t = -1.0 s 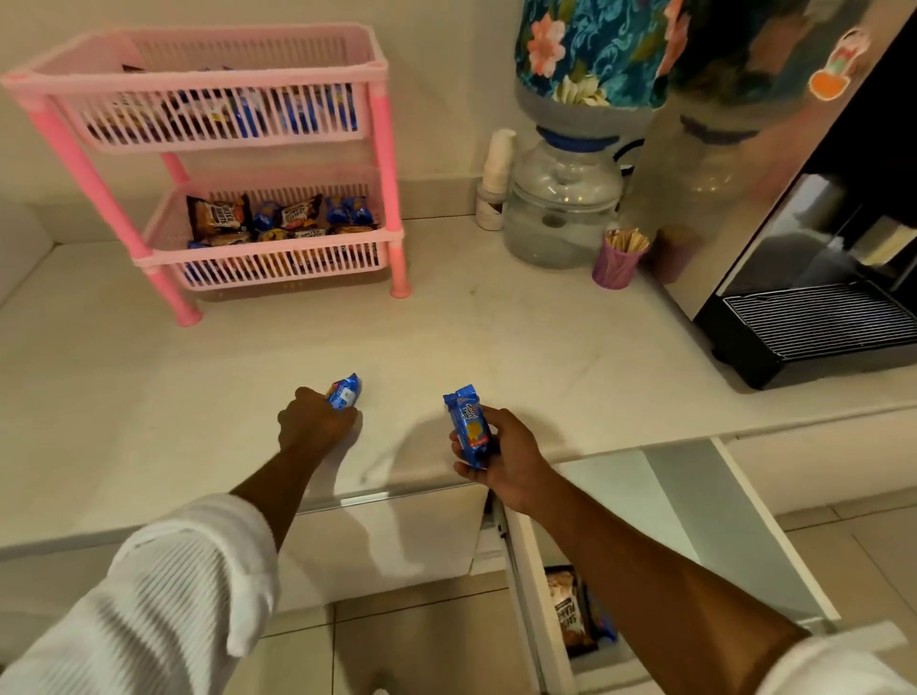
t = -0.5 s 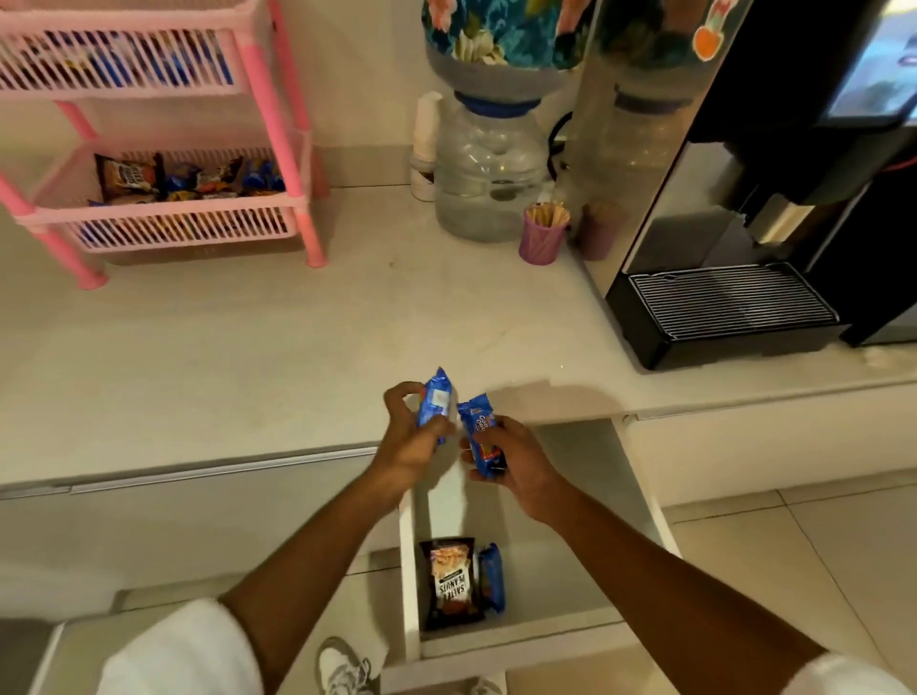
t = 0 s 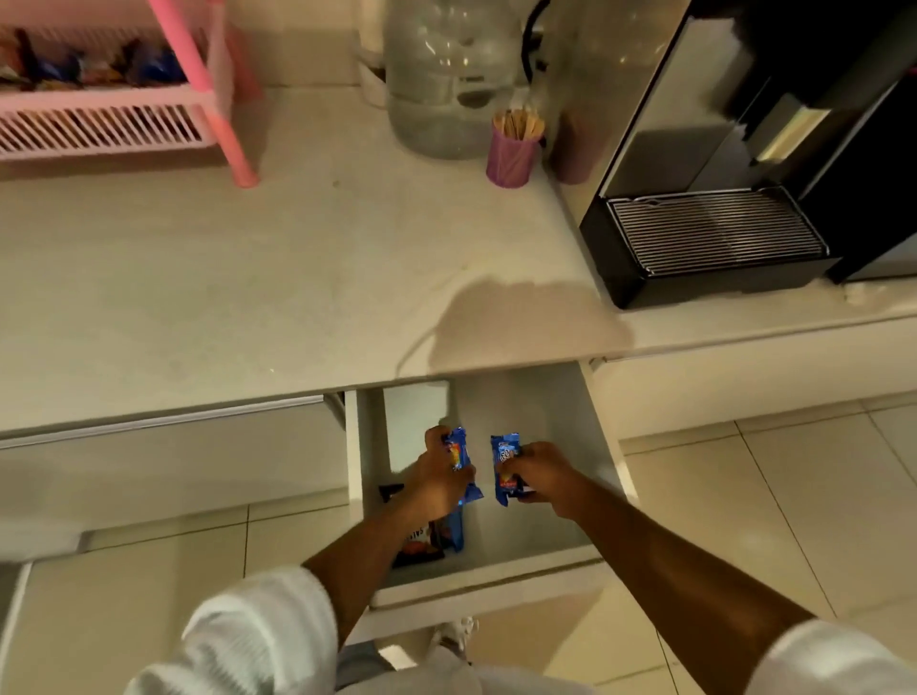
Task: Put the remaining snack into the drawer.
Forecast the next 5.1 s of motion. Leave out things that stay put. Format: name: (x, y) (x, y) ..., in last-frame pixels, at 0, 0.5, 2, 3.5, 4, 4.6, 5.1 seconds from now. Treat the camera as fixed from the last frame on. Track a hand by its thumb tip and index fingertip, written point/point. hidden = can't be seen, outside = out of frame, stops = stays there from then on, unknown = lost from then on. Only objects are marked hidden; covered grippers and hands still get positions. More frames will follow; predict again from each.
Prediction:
blue snack packet: (460, 463) (488, 499) (481, 517) (481, 517) (481, 517) hidden hidden
blue snack packet: (507, 467) (517, 504) (525, 514) (500, 501) (500, 501) hidden hidden
white drawer: (487, 490) (487, 490) (487, 490) (470, 487) (476, 440) (467, 411) (463, 411)
left hand: (467, 470)/(450, 434) (508, 516)/(482, 477) (479, 525)/(472, 505) (373, 578)/(381, 573) (374, 472)/(335, 380) (364, 429)/(349, 387) (355, 411)/(342, 385)
right hand: (495, 472)/(502, 468) (507, 512)/(522, 500) (514, 513)/(527, 500) (497, 551)/(493, 542) (487, 454)/(481, 457) (484, 404)/(493, 351) (481, 388)/(496, 363)

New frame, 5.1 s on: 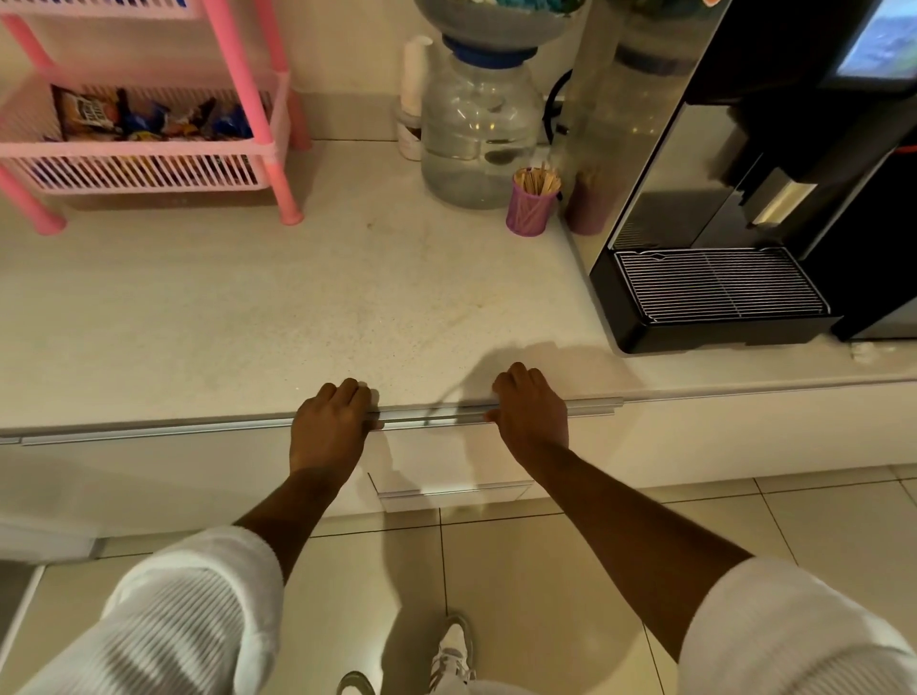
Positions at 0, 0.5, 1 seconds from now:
left hand: (368, 432)/(359, 407) (364, 411)/(360, 390) (368, 423)/(357, 398)

